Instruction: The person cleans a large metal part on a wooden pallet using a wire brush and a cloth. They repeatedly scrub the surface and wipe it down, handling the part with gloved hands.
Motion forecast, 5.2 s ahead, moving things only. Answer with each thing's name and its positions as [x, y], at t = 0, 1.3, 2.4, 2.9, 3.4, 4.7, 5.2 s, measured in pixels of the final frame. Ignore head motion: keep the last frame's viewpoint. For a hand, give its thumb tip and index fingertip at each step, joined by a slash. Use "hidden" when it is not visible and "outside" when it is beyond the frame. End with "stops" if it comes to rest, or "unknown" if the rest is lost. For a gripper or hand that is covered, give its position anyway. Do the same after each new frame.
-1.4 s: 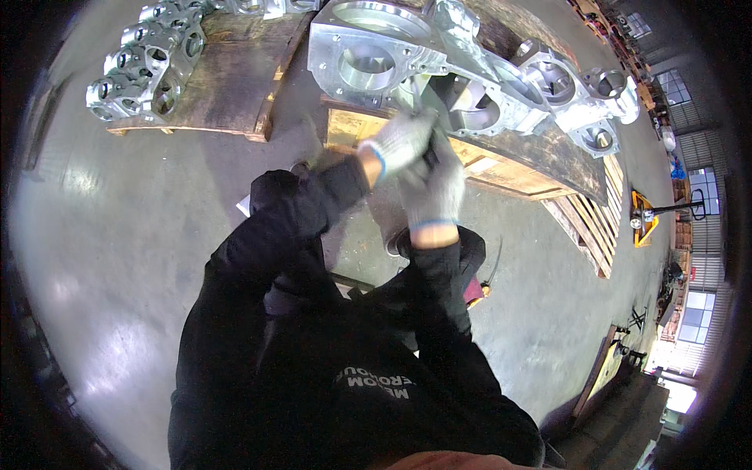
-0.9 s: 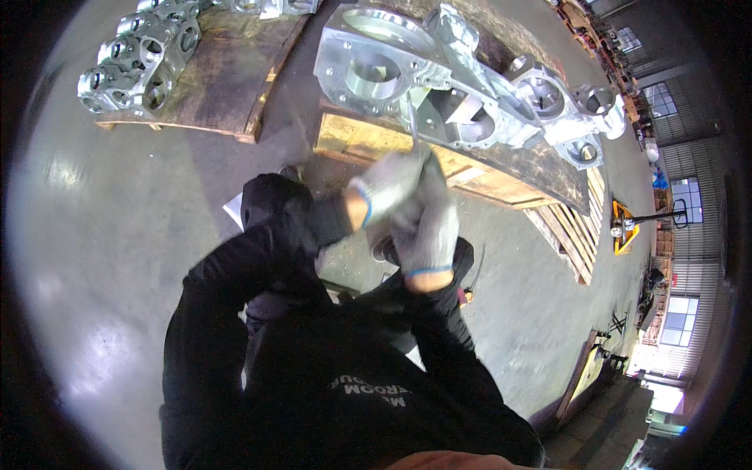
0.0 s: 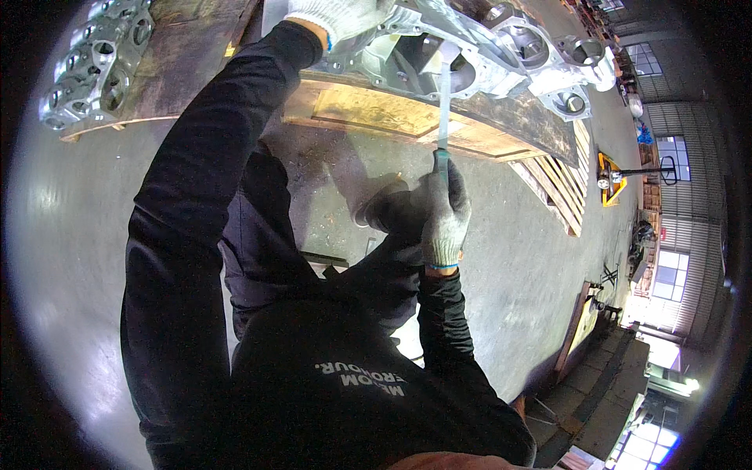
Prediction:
large machined metal housing: [405, 45] [415, 43] [389, 31] [384, 27] [365, 13] [340, 11] [444, 54]
flat file with green handle: [444, 123] [507, 105] [460, 244] [506, 184] [410, 264] [397, 267] [397, 267]
left hand: [384, 16]/[363, 4] outside outside outside [238, 20]/outside [217, 18]/outside [417, 183]/[435, 156]
right hand: [432, 176]/[438, 160] [493, 122]/[499, 111] [454, 254]/[445, 256] [485, 230]/[507, 215] [403, 274]/[406, 276] [350, 291]/[354, 296] [407, 287]/[407, 290]

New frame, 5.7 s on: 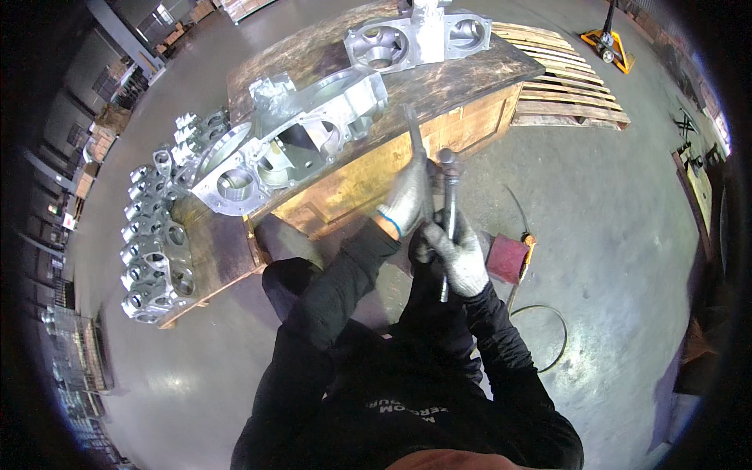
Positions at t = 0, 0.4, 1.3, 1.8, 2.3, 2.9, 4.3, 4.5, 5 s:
ball-peen hammer: [449, 194] [476, 197] [323, 333] [337, 360] [356, 253] [331, 281] [371, 253] [362, 220] [422, 155]
steel chisel: [416, 139] [372, 153] [359, 148] [362, 147] [355, 143] [357, 131] [356, 135] [352, 128] [377, 161]
left hand: [418, 146]/[440, 169] [374, 125]/[380, 146] [368, 107]/[370, 125] [370, 111]/[373, 125] [366, 101]/[371, 112] [366, 99]/[370, 102] [363, 96]/[369, 102] [356, 96]/[358, 106] [370, 117]/[386, 128]
right hand: [430, 228]/[434, 220] [441, 231]/[450, 217] [357, 336]/[382, 303] [365, 331]/[389, 305] [367, 274]/[391, 252] [352, 282]/[384, 264] [386, 262]/[403, 238] [375, 232]/[399, 209] [402, 193]/[412, 186]

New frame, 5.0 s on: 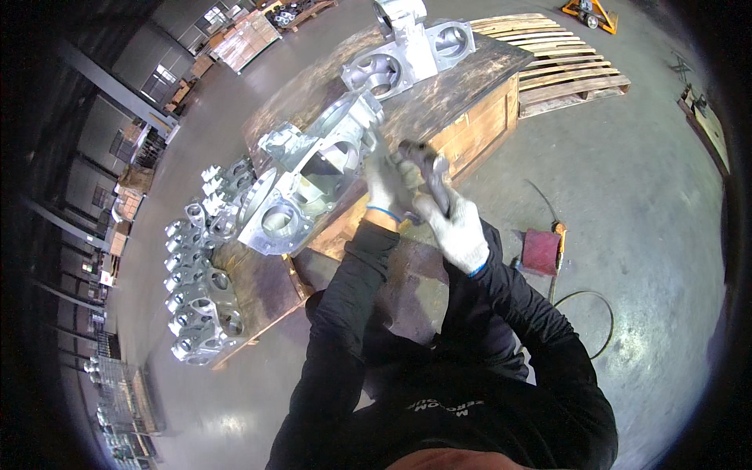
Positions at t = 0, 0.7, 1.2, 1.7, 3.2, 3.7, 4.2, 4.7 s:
large machined metal housing: [310, 173] [323, 161] [313, 169] [311, 177] [341, 164] [343, 160] [342, 164] [338, 159]
flat file with green handle: [511, 288] [511, 288] [511, 288] hidden [396, 151] [409, 162] stops
ball-peen hammer: [429, 168] [536, 280] [523, 347] hidden hidden hidden hidden hidden
steel chisel: [394, 182] [517, 294] [513, 349] hidden hidden hidden hidden hidden
left hand: [379, 143]/[395, 150] [321, 157]/[306, 134] [298, 145]/[298, 120] [302, 150]/[301, 125] [318, 169]/[329, 149] [322, 168]/[332, 143] [316, 176]/[323, 159] [323, 170]/[326, 158]
right hand: [417, 206]/[427, 199] [522, 299]/[530, 296] [523, 356]/[531, 355] [505, 303]/[513, 304] [412, 172]/[412, 189] [423, 190]/[424, 187] [418, 183]/[416, 189] [409, 172]/[408, 177]

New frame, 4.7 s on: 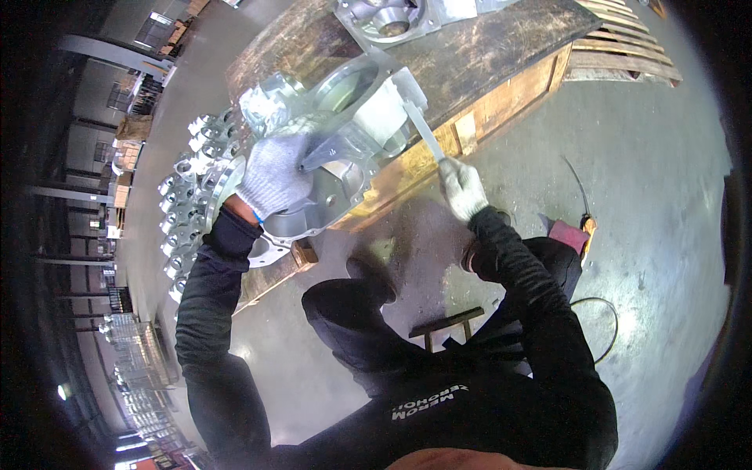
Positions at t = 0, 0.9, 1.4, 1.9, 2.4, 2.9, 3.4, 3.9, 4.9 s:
large machined metal housing: [327, 147] [325, 151] [318, 157] [313, 159] [300, 158] [286, 181] [302, 169] [299, 169] [309, 164]
flat file with green handle: [427, 134] [429, 130] [484, 130] [422, 66] [395, 81] [395, 119] [336, 133] [341, 146] [433, 76]
left hand: [306, 161]/[311, 143] [308, 158]/[311, 144] [312, 154]/[321, 114] [330, 156]/[330, 109] [331, 146]/[320, 104] [264, 171]/[240, 147] [232, 176]/[237, 177] [233, 175]/[240, 183] [232, 183]/[234, 184]
right hand: [430, 155]/[428, 155] [434, 149]/[431, 150] [477, 171]/[479, 168] [449, 119]/[436, 79] [420, 134]/[409, 99] [418, 175]/[410, 140] [370, 192]/[350, 157] [365, 191]/[348, 154] [430, 129]/[434, 102]

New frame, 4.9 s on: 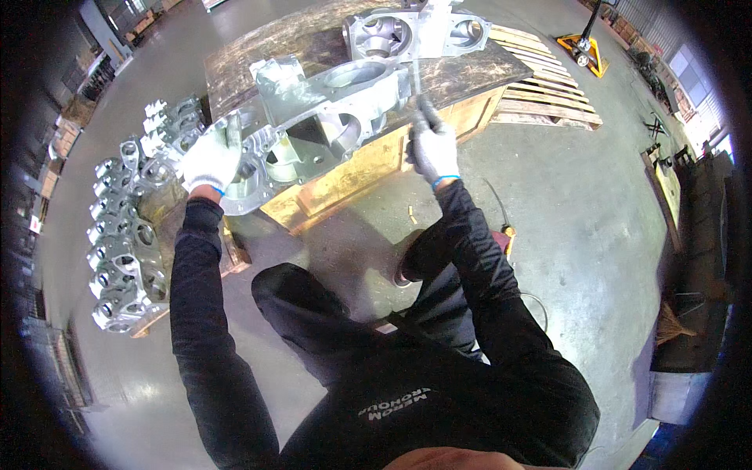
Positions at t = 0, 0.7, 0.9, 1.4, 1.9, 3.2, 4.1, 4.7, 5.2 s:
large machined metal housing: [305, 127] [304, 133] [302, 131] [301, 126] [304, 136] [290, 150] [281, 132] [281, 122] [292, 126]
flat file with green handle: [417, 82] [409, 101] [409, 112] [341, 179] [448, 148] hidden hidden hidden hidden
small deburring tool with blue and black handle: hidden hidden hidden hidden hidden hidden [367, 41] [344, 137] [349, 146]
left hand: [236, 123]/[226, 133] [235, 121]/[223, 133] [237, 122]/[224, 131] [240, 122]/[229, 133] [241, 131]/[225, 136] [234, 159]/[229, 147] [203, 136]/[211, 142] [251, 118]/[254, 132] [283, 140]/[279, 152]
right hand: [413, 112]/[414, 99] [406, 124]/[410, 111] [404, 141]/[410, 125] [372, 203]/[360, 185] [469, 189]/[474, 165] [447, 261]/[454, 251] [345, 61]/[353, 50] [338, 140]/[337, 118] [345, 155]/[354, 142]

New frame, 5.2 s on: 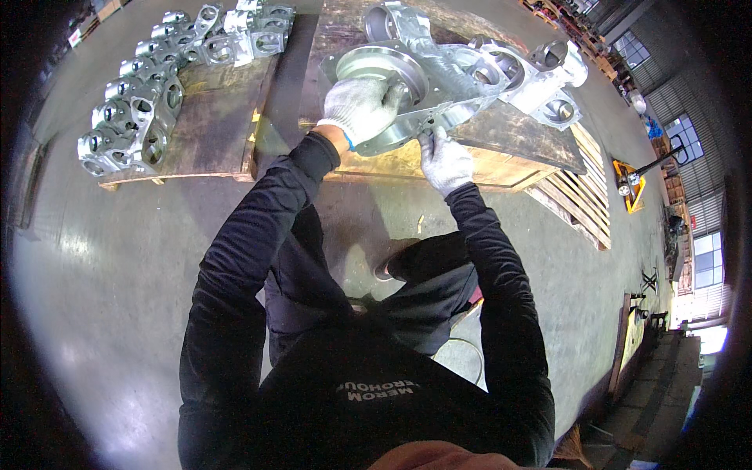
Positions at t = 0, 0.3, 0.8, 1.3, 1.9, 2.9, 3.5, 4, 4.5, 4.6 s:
large machined metal housing: [411, 85] [407, 87] [414, 85] [414, 90] [417, 90] [405, 74] [390, 77] [393, 82] [399, 81] [401, 80]
small deburring tool with blue and black handle: [430, 133] [404, 152] [392, 158] [426, 128] [381, 164] [432, 43] [408, 46] [413, 55] [413, 89] [416, 101]
left hand: [399, 89]/[382, 97] [404, 89]/[384, 98] [406, 100]/[393, 98] [396, 81]/[385, 83] [394, 88]/[372, 90] [364, 59]/[350, 65] [367, 74]/[354, 79] [368, 72]/[353, 80] [366, 70]/[344, 84] [365, 70]/[343, 83]
right hand: [424, 138]/[435, 133] [400, 151]/[409, 156] [383, 158]/[392, 166] [429, 124]/[427, 126] [387, 159]/[384, 160] [422, 41]/[436, 42] [407, 47]/[417, 46] [409, 58]/[412, 51] [413, 94]/[428, 92] [410, 110]/[427, 107]

